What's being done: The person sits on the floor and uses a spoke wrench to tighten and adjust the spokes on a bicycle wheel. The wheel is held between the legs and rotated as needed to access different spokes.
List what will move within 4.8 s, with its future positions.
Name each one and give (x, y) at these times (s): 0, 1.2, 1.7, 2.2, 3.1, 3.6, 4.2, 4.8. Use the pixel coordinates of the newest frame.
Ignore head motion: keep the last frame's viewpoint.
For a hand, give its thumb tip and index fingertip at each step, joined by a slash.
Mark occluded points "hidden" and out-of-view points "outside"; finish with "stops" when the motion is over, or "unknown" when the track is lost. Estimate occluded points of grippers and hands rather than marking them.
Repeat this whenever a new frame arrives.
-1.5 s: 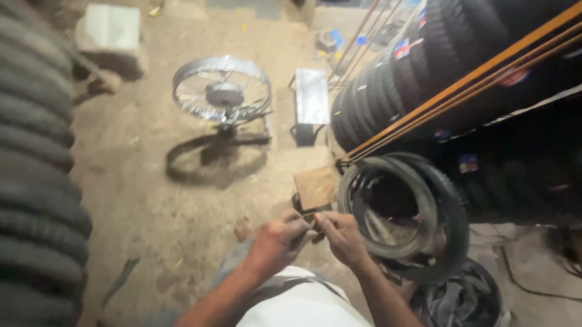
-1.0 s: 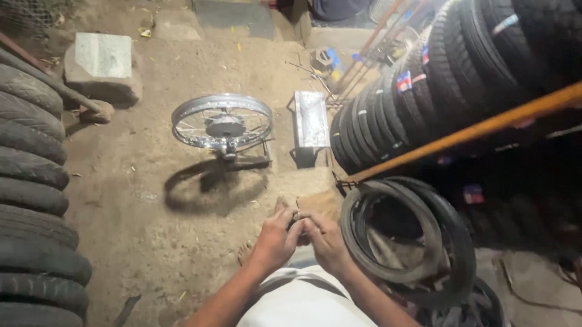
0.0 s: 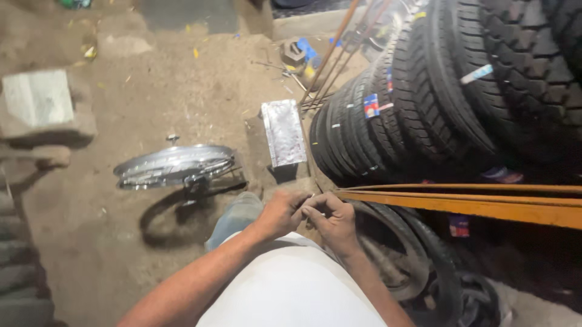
left hand: (309, 207)/(314, 201) outside unknown
right hand: (306, 210)/(307, 209) (370, 108)/(374, 99) (346, 127)/(348, 124) (341, 131)/(342, 128) (359, 122)/(360, 120) (420, 149)/(420, 148) (428, 145)/(429, 143) (424, 145)/(425, 145)

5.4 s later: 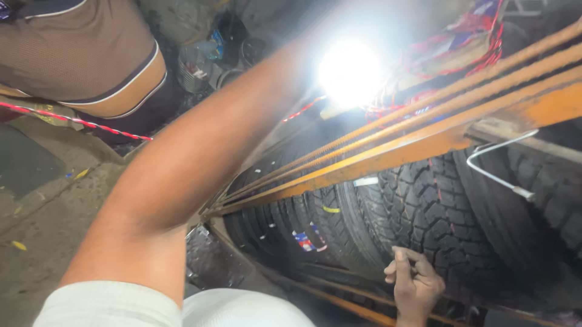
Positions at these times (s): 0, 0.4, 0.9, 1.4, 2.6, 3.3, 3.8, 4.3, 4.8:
light bulb with red holder and cord: (350, 73) (404, 76) (378, 73) (356, 71) hidden outside outside hidden outside
left hand: (425, 29)/(423, 10) (466, 36)/(465, 11) (491, 41)/(493, 8) (451, 48)/(450, 29) (395, 97)/(395, 33) (461, 258)/(450, 235) (350, 226)/(326, 197) (436, 110)/(398, 79) (302, 276)/(310, 228)
right hand: (398, 252)/(395, 250) (415, 235)/(407, 233) (486, 78)/(473, 87) (492, 73)/(485, 82) (532, 126)/(525, 118) (413, 221)/(410, 207) (411, 267)/(409, 262) (420, 255)/(416, 248) (501, 171)/outside

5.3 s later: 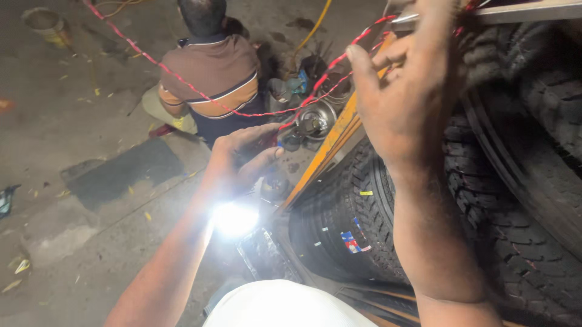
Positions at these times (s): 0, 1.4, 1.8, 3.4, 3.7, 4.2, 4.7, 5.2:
light bulb with red holder and cord: (238, 211) (276, 168) (277, 173) hidden hidden hidden hidden hidden
small shiny metal stool: (269, 256) (269, 256) (269, 256) (269, 256) (269, 256) (269, 256) (269, 256) (284, 227)
left hand: (280, 152)/(279, 126) (347, 142)/(366, 86) (341, 143)/(353, 91) unknown
right hand: (357, 51)/(402, 4) (462, 9)/(422, 8) (475, 13)/(453, 12) (360, 248)/(358, 242) (323, 275)/(319, 271) (299, 286)/(295, 277) (285, 272)/(278, 266) (289, 227)/(286, 227)

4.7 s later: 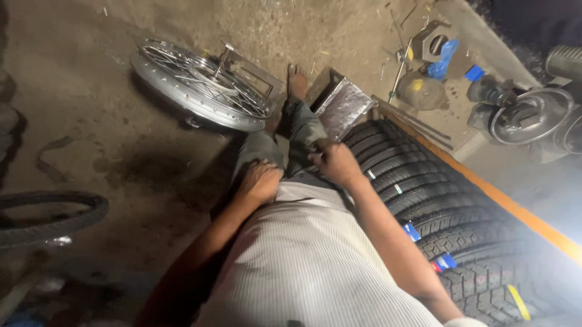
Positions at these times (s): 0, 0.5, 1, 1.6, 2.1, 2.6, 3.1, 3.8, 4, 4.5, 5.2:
chrome spoked wheel on truing stand: (200, 86) (200, 86) (200, 86) (200, 86) (200, 86) (239, 221) (230, 157) (224, 115) (231, 119) (252, 128) (285, 95)
small shiny metal stool: (343, 109) (358, 142) (396, 129) hidden hidden hidden hidden hidden hidden hidden hidden
left hand: (273, 182)/(276, 177) (307, 243)/(304, 240) (297, 252)/(295, 252) (225, 262)/(222, 264) (142, 279)/(141, 278) (290, 303)/(279, 287) (293, 256)/(288, 232) (256, 179)/(257, 162) (252, 181)/(254, 172) (288, 169)/(276, 157) (313, 147)/(291, 137)
right hand: (312, 156)/(317, 147) (356, 147)/(355, 143) (388, 113)/(393, 111) (380, 104)/(387, 105) (366, 94)/(375, 97) (245, 177)/(245, 163) (280, 98)/(283, 90) (297, 97)/(303, 78) (274, 85)/(276, 57) (350, 83)/(353, 76) (370, 84)/(378, 87)

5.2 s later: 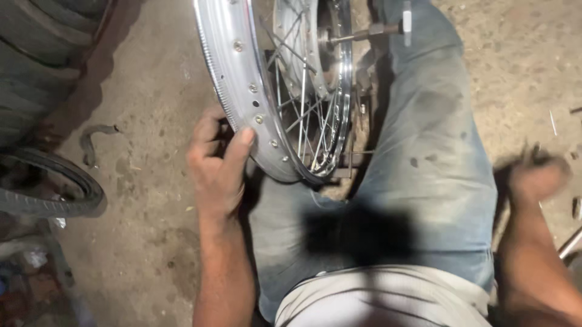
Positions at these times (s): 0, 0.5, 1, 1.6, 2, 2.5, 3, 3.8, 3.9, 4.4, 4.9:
chrome spoked wheel on truing stand: (282, 64) (282, 82) (288, 74) (251, 75) (252, 84) (246, 89) (251, 90) (268, 81) (268, 81) (323, 73) (353, 69)
small flat spoke wrench: (532, 156) (510, 60) (448, 86) (466, 72) (460, 69) (457, 64) (466, 60) (471, 53) (471, 53) (515, 50) (507, 59)
left hand: (245, 133)/(241, 109) (251, 131)/(257, 113) (232, 111)/(243, 121) (132, 115)/(158, 105) (130, 122)/(152, 110) (124, 127)/(147, 112) (127, 128)/(151, 111) (133, 91)/(157, 86) (134, 84)/(156, 82) (294, 129)/(300, 110) (296, 120)/(309, 114)
right hand: (526, 146)/(539, 158) (511, 80)/(513, 83) (456, 98)/(456, 101) (476, 81)/(478, 82) (470, 80)/(472, 81) (467, 79)/(472, 83) (474, 76)/(479, 79) (478, 68)/(478, 70) (480, 67)/(479, 71) (504, 70)/(518, 63) (476, 57)/(499, 52)

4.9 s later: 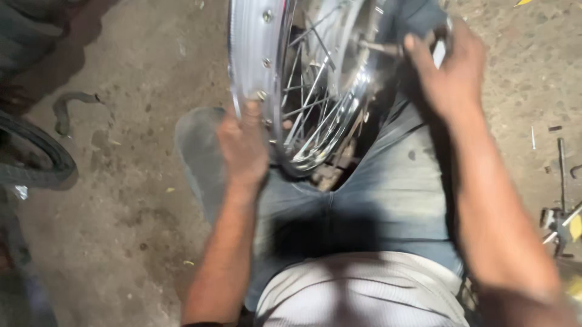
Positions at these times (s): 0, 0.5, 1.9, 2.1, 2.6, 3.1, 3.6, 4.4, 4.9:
chrome spoked wheel on truing stand: (309, 59) (332, 47) (348, 29) (340, 32) (340, 21) (316, 39) outside outside outside
small flat spoke wrench: (440, 53) hidden (303, 130) (274, 137) (289, 133) (330, 115) (329, 111) (327, 104) (325, 106)
left hand: (251, 98)/(267, 97) (211, 33)/(247, 60) (215, 58)/(263, 66) (216, 65)/(260, 60) (213, 55)/(262, 55) (194, 66)/(242, 72) (218, 38)/(256, 56) (225, 45)/(257, 56) (219, 36)/(253, 52)
right hand: (415, 51)/(434, 47) (419, 69)/(454, 59) (301, 115)/(287, 91) (273, 111)/(260, 101) (278, 120)/(274, 98) (315, 97)/(318, 88) (280, 113)/(272, 105) (312, 93)/(319, 87) (314, 92)/(319, 86)

